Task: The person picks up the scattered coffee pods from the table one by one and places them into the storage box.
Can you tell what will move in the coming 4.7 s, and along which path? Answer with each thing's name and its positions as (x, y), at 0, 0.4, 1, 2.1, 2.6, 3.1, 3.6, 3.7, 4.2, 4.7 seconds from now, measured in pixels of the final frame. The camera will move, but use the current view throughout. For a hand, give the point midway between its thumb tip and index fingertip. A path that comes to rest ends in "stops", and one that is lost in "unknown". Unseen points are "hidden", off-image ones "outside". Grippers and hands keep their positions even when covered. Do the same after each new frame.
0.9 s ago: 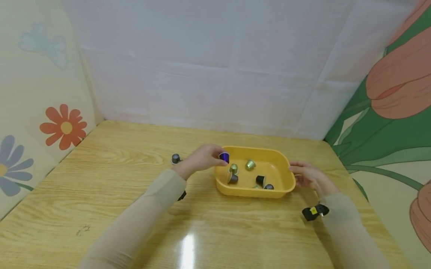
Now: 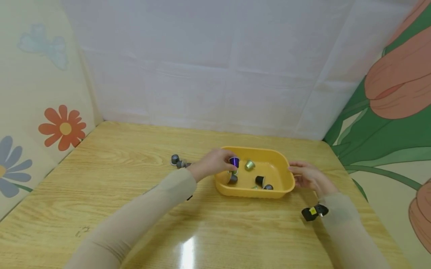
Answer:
shiny purple coffee pod: (234, 161) (240, 164) (243, 168) (250, 173) (249, 175) (252, 182) stops
left hand: (230, 165) (236, 167) (240, 171) (246, 176) (246, 177) (244, 175) (237, 172) (235, 171) (229, 171) (223, 169)

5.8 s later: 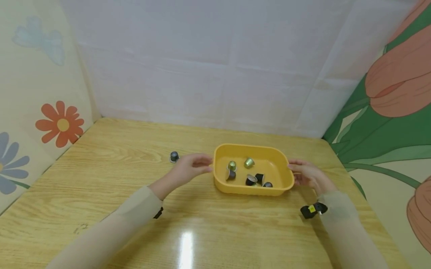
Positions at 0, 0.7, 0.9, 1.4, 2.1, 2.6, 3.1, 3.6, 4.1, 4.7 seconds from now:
left hand: (205, 164) (189, 162) (185, 161) (178, 157) (171, 155) (168, 154) (168, 152) (170, 154) stops

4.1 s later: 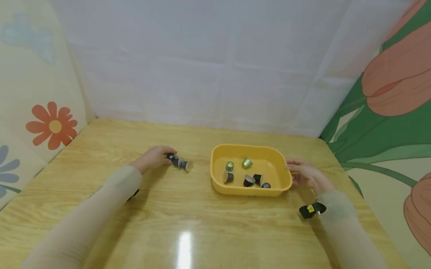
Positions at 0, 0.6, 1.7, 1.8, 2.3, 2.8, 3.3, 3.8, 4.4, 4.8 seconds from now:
dark blue coffee pod: (170, 157) (168, 157) (162, 158) (164, 158) (168, 160) (172, 162) (174, 164) (180, 163) (190, 164) (195, 163)
left hand: (167, 156) (164, 157) (159, 157) (160, 157) (163, 159) (167, 162) (169, 164) (176, 163) (186, 163) (191, 162)

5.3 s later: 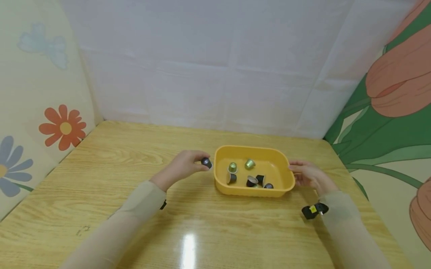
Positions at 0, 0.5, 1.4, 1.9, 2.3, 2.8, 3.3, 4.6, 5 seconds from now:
dark blue coffee pod: (207, 162) (214, 162) (226, 163) (231, 163) (235, 163) (237, 163) (240, 166) (243, 167) (242, 179)
left hand: (203, 162) (211, 162) (222, 163) (227, 163) (231, 164) (233, 165) (236, 168) stops

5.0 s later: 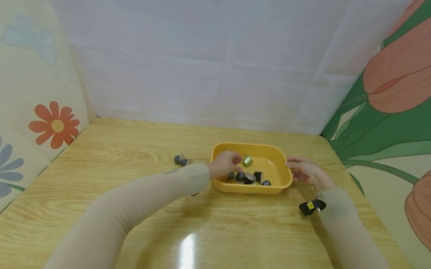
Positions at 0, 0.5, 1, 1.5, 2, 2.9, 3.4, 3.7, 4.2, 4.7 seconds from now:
left hand: (235, 165) (234, 160) (229, 161) (222, 162) (214, 159) (198, 159) (190, 159) (183, 158) (176, 157) (172, 157)

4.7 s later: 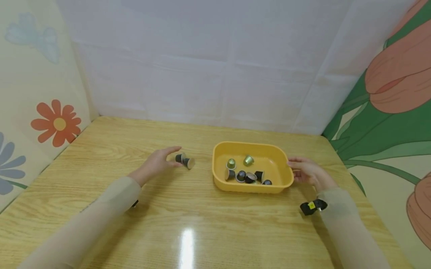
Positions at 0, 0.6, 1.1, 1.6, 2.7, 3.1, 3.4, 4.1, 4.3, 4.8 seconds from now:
dark gray coffee pod: (180, 158) (180, 158) (180, 158) (180, 157) (174, 152) (178, 152) (181, 152) (191, 154) (194, 156) (202, 156)
left hand: (174, 156) (175, 157) (176, 157) (177, 157) (171, 152) (173, 151) (178, 151) (187, 154) (190, 155) (199, 155)

